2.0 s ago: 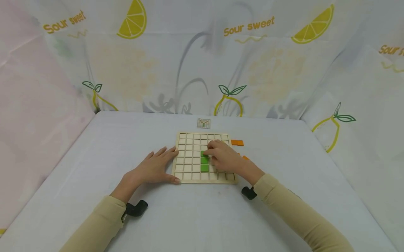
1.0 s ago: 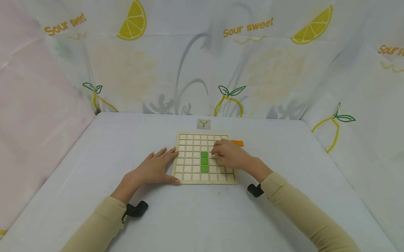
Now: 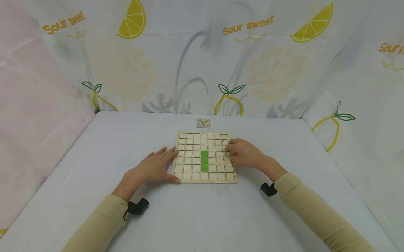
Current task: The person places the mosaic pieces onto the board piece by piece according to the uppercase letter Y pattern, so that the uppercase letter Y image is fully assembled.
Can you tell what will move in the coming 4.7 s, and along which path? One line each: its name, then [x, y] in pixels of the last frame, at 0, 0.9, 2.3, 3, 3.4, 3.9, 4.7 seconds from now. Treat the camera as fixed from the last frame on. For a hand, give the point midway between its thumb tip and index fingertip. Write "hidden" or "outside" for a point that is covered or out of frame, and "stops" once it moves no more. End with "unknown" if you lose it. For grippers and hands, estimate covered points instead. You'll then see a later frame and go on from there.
right hand: [226, 154] [232, 156] [234, 160] [234, 159] [234, 159] [233, 156] [230, 155]

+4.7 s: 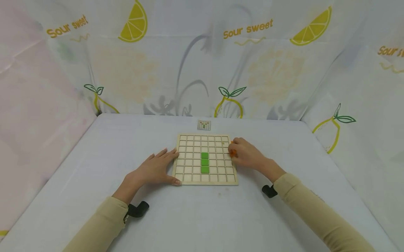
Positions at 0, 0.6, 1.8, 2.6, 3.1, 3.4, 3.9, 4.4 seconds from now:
orange square mosaic tile: [233, 153] [226, 152] [211, 149] [205, 146] [203, 144] [201, 142] [195, 144] [193, 143]
right hand: [230, 157] [222, 156] [207, 151] [200, 149] [199, 146] [196, 145] [191, 146] [188, 146]

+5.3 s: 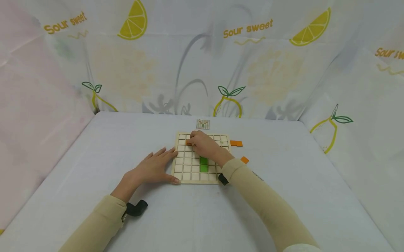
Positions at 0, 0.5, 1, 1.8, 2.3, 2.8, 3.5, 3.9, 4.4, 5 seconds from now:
right hand: [186, 143] [187, 144] [188, 145] [194, 147] [201, 147] [205, 148] [214, 151] [218, 152] [226, 151] [233, 155]

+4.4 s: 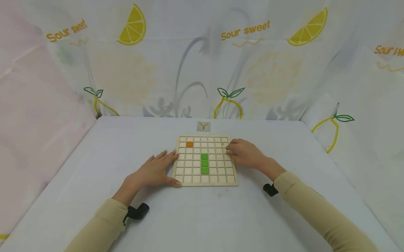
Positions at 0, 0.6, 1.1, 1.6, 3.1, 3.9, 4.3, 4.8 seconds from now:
orange square mosaic tile: [246, 160] [246, 160] [246, 160] [246, 160] [245, 159] [244, 157] [240, 154] [235, 153]
right hand: [226, 153] [234, 156] [237, 160] [240, 162] [243, 162] [242, 160] [237, 157] [233, 156]

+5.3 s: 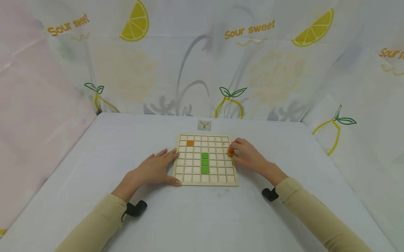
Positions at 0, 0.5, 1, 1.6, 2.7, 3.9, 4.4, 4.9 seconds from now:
orange square mosaic tile: [231, 151] [226, 152] [221, 150] [214, 150] [206, 149] [201, 149] [198, 149] [197, 149]
right hand: [228, 154] [224, 154] [218, 153] [211, 153] [202, 151] [197, 151] stops

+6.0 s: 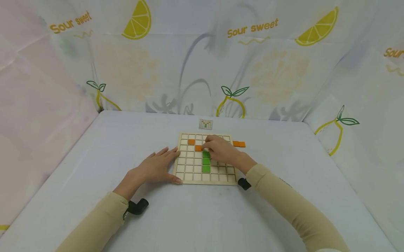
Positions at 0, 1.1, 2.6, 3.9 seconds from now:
right hand: [202, 149] [218, 146] [231, 146] [233, 147]

